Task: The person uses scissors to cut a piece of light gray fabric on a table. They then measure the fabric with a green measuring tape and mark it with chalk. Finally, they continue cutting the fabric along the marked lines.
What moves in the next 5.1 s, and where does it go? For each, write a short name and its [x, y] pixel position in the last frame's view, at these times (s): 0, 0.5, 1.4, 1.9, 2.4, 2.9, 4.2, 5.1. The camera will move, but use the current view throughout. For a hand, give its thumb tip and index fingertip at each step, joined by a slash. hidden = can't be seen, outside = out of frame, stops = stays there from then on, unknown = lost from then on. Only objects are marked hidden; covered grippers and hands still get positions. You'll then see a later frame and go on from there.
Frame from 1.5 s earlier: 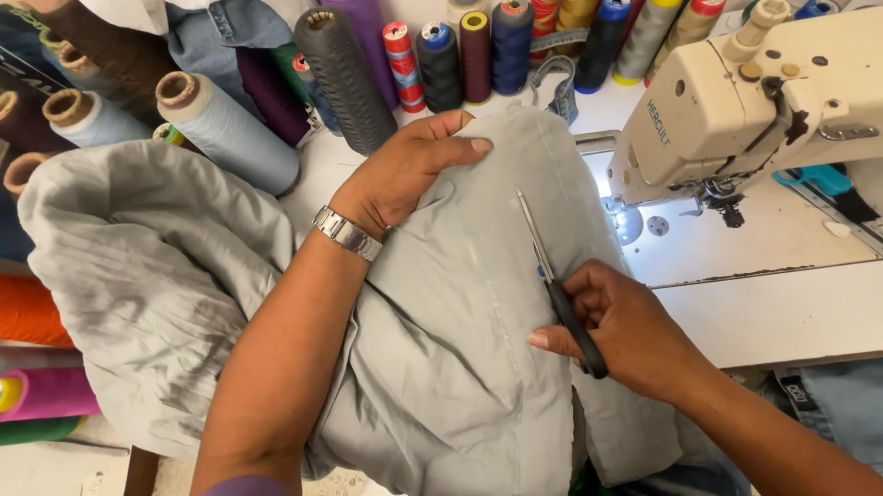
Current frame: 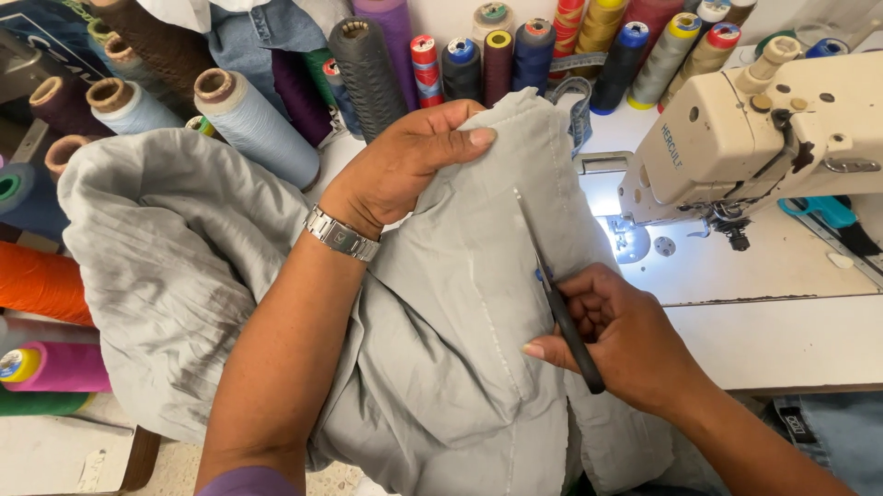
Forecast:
black and blue scissors: [556, 298] [556, 293] [567, 298] [566, 298] [561, 285] [557, 282] [563, 280] [555, 266]
left hand: [490, 136]/[491, 147] [489, 130]/[494, 152] [473, 193]/[520, 141] [488, 193]/[527, 150] [490, 194]/[528, 152] [491, 196]/[529, 155] [496, 199]/[533, 157] [509, 208]/[533, 195]
right hand: [531, 350]/[558, 310] [532, 347]/[561, 309] [545, 353]/[566, 309] [543, 348]/[568, 316] [536, 337]/[563, 309] [530, 338]/[552, 288] [532, 338]/[562, 305] [522, 319]/[553, 288]

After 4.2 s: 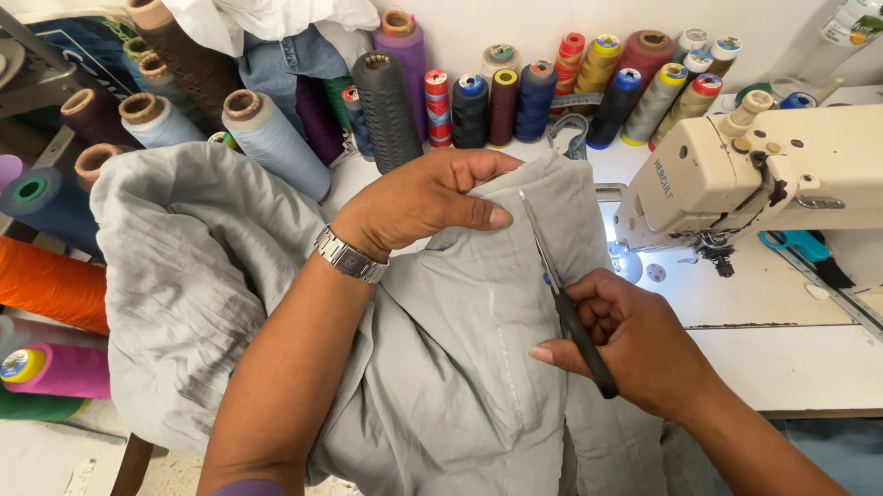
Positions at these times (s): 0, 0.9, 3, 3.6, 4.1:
light gray fabric garment: [393, 338] [393, 342] [381, 446] [381, 446] [374, 420]
light gray fabric strip: hidden hidden [652, 330] outside [295, 495]
left hand: [509, 222]/[542, 185] [522, 229]/[543, 219] outside outside outside/[248, 485]
right hand: [535, 355]/[563, 324] [526, 337]/[555, 308] [654, 335]/[647, 319] outside outside

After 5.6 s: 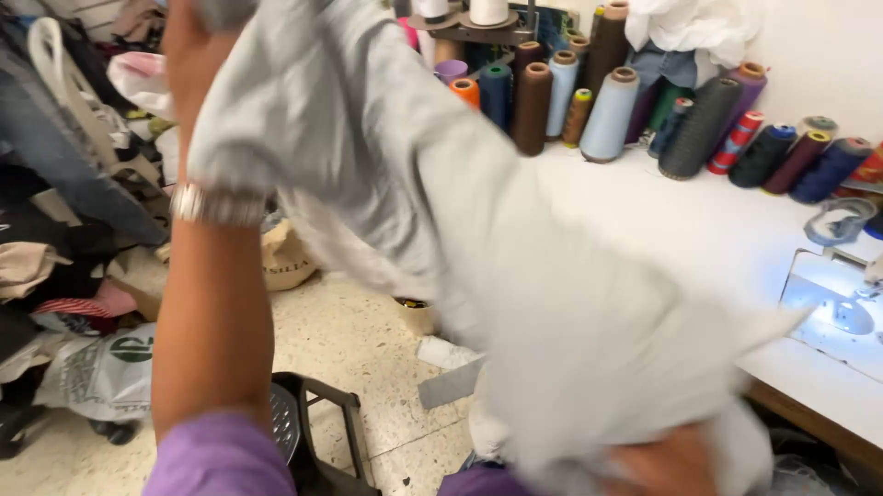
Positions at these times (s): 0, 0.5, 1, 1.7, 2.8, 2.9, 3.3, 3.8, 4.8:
light gray fabric garment: [510, 255] [622, 273] [589, 226] [628, 292] [607, 298] [606, 296] [596, 290] [596, 290] [634, 284]
right hand: [582, 448]/[613, 394] [796, 265]/[754, 191] [800, 211]/[809, 181] [788, 255]/[808, 211] [662, 384]/[667, 312] [664, 388]/[668, 313] [671, 339]/[665, 291] [627, 251]/[632, 247] [664, 239]/[658, 237]

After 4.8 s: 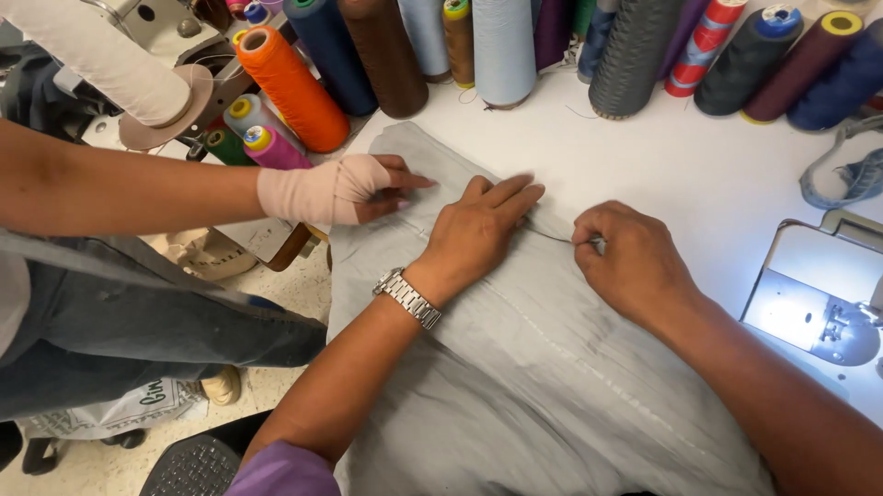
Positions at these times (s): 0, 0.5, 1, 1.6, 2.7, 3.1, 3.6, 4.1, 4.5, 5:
light gray fabric garment: [531, 344] [524, 358] [527, 356] [519, 351] [519, 351] [519, 351] [519, 351] [519, 351] [520, 345] [555, 354]
left hand: [517, 220]/[538, 198] [517, 220]/[511, 211] [505, 211]/[504, 212] [531, 230]/[536, 210] [532, 228]/[534, 204] [531, 229]/[533, 203] [529, 231]/[531, 207] [528, 240]/[529, 214] [546, 260]/[534, 201] [565, 281]/[530, 217]
right hand: [586, 248]/[579, 244] [588, 244]/[582, 224] [599, 229]/[590, 221] [601, 238]/[578, 230] [598, 252]/[573, 213] [599, 253]/[572, 213] [600, 250]/[572, 216] [603, 245]/[581, 224] [674, 386]/[669, 344] [670, 410]/[676, 351]

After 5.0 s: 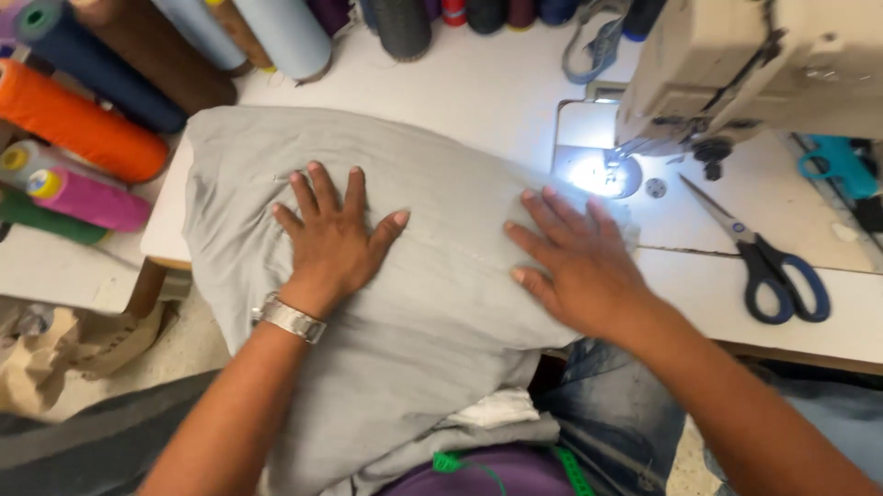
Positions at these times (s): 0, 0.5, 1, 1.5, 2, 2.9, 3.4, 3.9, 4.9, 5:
light gray fabric garment: [407, 276] [393, 253] [391, 250] [397, 247] [379, 222] [374, 229] stops
green measuring tape: [469, 466] [469, 466] [469, 466] [469, 466] [469, 466] [561, 494] [540, 461] [495, 425] [486, 419] [486, 425]
left hand: [398, 213]/[354, 169] [388, 183]/[367, 130] [436, 205]/[402, 158] [409, 192]/[390, 145] [464, 279]/[464, 220] [478, 434]/[495, 423] [542, 407]/[571, 377] [448, 343]/[465, 325] [441, 334]/[452, 314] [448, 337]/[454, 312]
right hand: [515, 284]/[505, 235] [554, 311]/[536, 294] [543, 337]/[539, 323] [532, 322]/[525, 298] [787, 256]/[772, 239] [546, 446]/[579, 486] outside [543, 359]/[546, 340] [508, 315]/[503, 306] [508, 317]/[501, 306]

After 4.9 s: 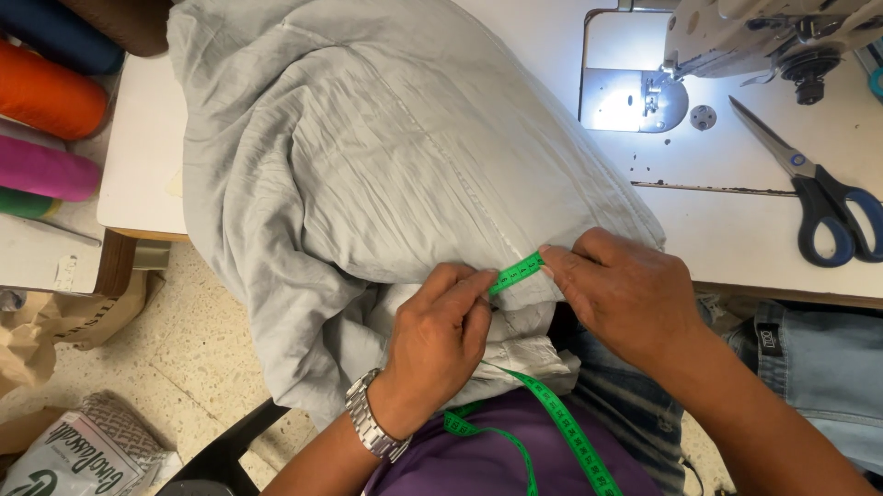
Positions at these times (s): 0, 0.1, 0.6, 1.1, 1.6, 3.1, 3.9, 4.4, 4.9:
green measuring tape: [524, 375] [524, 380] [542, 383] [532, 390] [517, 376] [521, 370] [523, 347] [438, 248] [408, 232]
small white chalk piece: hidden hidden hidden hidden [550, 237] [557, 245] [558, 189] [538, 174] [530, 173]
left hand: [482, 294]/[494, 272] [491, 297]/[498, 270] [535, 287]/[550, 265] [528, 284]/[544, 266] [524, 280]/[545, 262] [519, 280]/[543, 263] [486, 273]/[501, 244] [422, 156]/[430, 142] [405, 154]/[413, 146]
right hand: [553, 269]/[546, 259] [549, 270]/[542, 258] [601, 269]/[579, 241] [560, 253]/[544, 228] [577, 252]/[572, 237] [577, 260]/[569, 243] [566, 200]/[560, 193] [562, 205]/[558, 194] [562, 205]/[559, 192]

